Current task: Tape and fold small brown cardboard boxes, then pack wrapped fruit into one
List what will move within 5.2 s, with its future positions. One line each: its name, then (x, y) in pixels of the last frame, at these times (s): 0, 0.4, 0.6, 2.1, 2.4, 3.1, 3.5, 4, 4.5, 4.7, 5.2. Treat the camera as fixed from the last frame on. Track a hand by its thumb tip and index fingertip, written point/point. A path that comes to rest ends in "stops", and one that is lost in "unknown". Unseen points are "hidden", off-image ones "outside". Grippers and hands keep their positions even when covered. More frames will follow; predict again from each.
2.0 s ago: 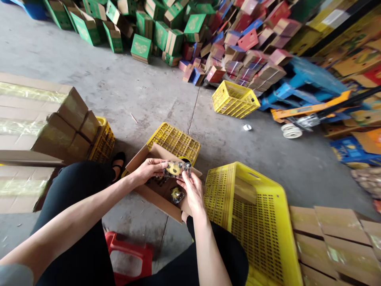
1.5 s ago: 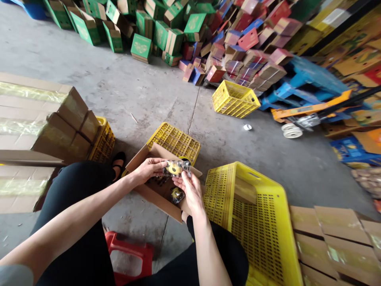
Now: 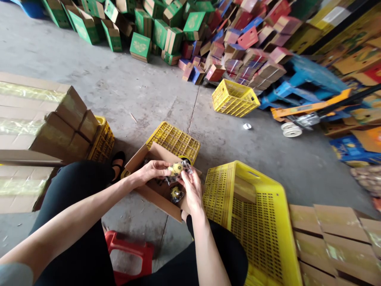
left hand: (172, 172)/(174, 166) (172, 177)/(175, 169) (172, 176)/(175, 169) (171, 170)/(172, 166) (171, 175)/(175, 167) (171, 170)/(174, 167) (171, 169)/(174, 168) (170, 170)/(173, 165) (170, 165)/(173, 165) (168, 160)/(171, 166) (171, 165)/(172, 167)
right hand: (183, 170)/(185, 163) (183, 170)/(182, 166) (184, 170)/(183, 167) (186, 168)/(184, 168) (184, 169)/(183, 168) (186, 169)/(183, 167) (186, 168)/(183, 168) (185, 169)/(183, 167) (182, 171)/(181, 168) stops

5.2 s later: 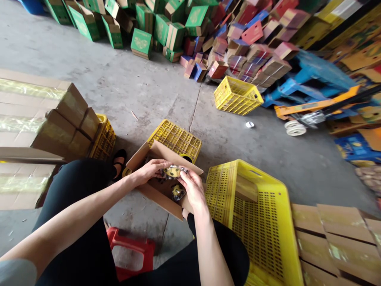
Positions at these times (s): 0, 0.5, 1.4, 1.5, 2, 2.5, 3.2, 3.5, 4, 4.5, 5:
right hand: (181, 170)/(179, 167) (181, 170)/(179, 167) (180, 171)/(178, 166) (180, 170)/(178, 166) (180, 171)/(178, 166) (182, 168)/(179, 166) (183, 168)/(179, 168) (183, 168)/(179, 168) (184, 168)/(180, 169) (191, 165)/(180, 165) (178, 173)/(180, 164)

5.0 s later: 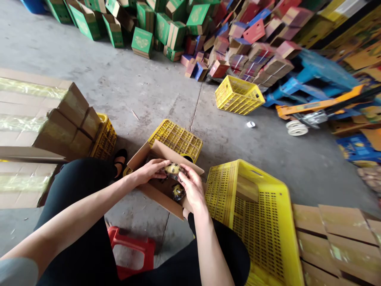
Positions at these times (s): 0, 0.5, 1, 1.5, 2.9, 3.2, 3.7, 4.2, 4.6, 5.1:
yellow fruit in black-spotted clear wrapper: (172, 168) (174, 172) (174, 173) (175, 171) (163, 169) (163, 170) (162, 171) stops
yellow fruit in black-spotted clear wrapper: (178, 191) (178, 191) (178, 191) (178, 191) (178, 191) (176, 191) (175, 190) (171, 181) (176, 180) (173, 168)
left hand: (172, 160)/(171, 164) (172, 166)/(169, 162) (171, 162)/(168, 162) (170, 158)/(169, 163) (167, 160)/(166, 159) (164, 164)/(167, 161) (170, 165)/(169, 163) (172, 164)/(172, 163) (175, 168)/(173, 171) (171, 156)/(166, 162)
right hand: (179, 172)/(181, 164) (184, 169)/(185, 162) (185, 170)/(184, 169) (186, 169)/(186, 169) (176, 182)/(172, 178) (182, 197)/(174, 189) (182, 189)/(173, 185) (186, 183)/(180, 183) (186, 179)/(183, 170) (184, 171)/(184, 171)

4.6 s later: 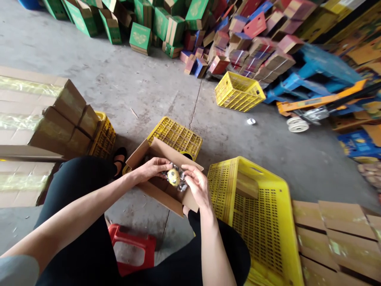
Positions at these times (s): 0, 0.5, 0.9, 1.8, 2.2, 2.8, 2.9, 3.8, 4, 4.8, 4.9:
yellow fruit in black-spotted clear wrapper: (174, 177) (171, 165) (173, 166) (175, 164) (176, 162) (175, 162) (174, 162) (174, 167) (172, 167) (167, 169) (166, 168)
left hand: (174, 165)/(173, 168) (169, 153)/(165, 159) (172, 157)/(172, 158) (171, 158)/(172, 154) (173, 164)/(175, 155) (172, 160)/(173, 155) (172, 159)/(172, 158) (173, 161)/(176, 163) (173, 161)/(174, 163) (169, 155)/(164, 165) (170, 155)/(161, 165)
right hand: (185, 176)/(182, 167) (183, 168)/(183, 168) (185, 166)/(185, 168) (181, 170)/(182, 162) (184, 167)/(185, 164) (180, 169)/(182, 162) (181, 169)/(181, 163) (186, 167)/(183, 169) (184, 167)/(182, 168) (177, 169)/(175, 165) (176, 169)/(174, 166)

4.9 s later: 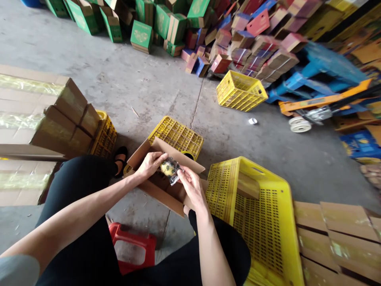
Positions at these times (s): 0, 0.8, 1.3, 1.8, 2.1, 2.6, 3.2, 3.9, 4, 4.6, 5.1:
yellow fruit in black-spotted clear wrapper: (168, 168) (175, 169) (174, 171) (175, 171) (176, 171) (175, 170) (175, 170) (178, 171) (178, 172) (172, 187) (176, 187)
left hand: (172, 155)/(163, 165) (177, 166)/(176, 166) (176, 162)/(174, 169) (173, 156)/(175, 163) (179, 171)/(179, 164) (177, 175)/(177, 165) (177, 177)/(177, 166) (176, 166)/(176, 161) (176, 168)/(175, 164) (162, 170)/(167, 164) (158, 169)/(162, 169)
right hand: (179, 170)/(175, 166) (182, 169)/(181, 166) (182, 169)/(179, 170) (180, 170)/(179, 164) (183, 169)/(182, 166) (182, 169)/(182, 166) (178, 171)/(179, 163) (184, 169)/(184, 164) (184, 169)/(183, 164) (179, 186)/(173, 184) (178, 181)/(174, 171)

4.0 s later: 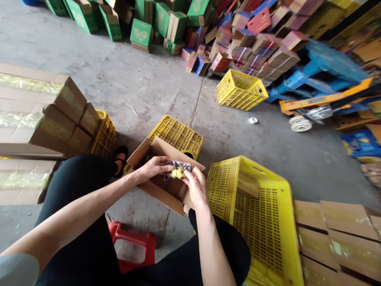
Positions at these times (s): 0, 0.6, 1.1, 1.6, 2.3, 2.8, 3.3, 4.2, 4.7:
yellow fruit in black-spotted clear wrapper: hidden hidden (162, 169) (174, 170) (177, 168) (176, 166) (178, 164) (176, 163) (177, 166)
yellow fruit in black-spotted clear wrapper: (177, 171) (172, 186) (176, 186) stops
left hand: (176, 167)/(175, 163) (162, 169)/(167, 163) (158, 169)/(162, 168) (173, 164)/(171, 167) (174, 162)/(168, 165) (173, 159)/(166, 162) (174, 164)/(175, 162) (173, 155)/(172, 151) (175, 161)/(170, 163)
right hand: (184, 168)/(183, 163) (179, 185)/(173, 183) (178, 181)/(174, 170) (184, 169)/(186, 162) (188, 164)/(187, 166) (183, 166)/(181, 163) (185, 165)/(183, 162) (182, 167)/(182, 161) (186, 163)/(182, 163)

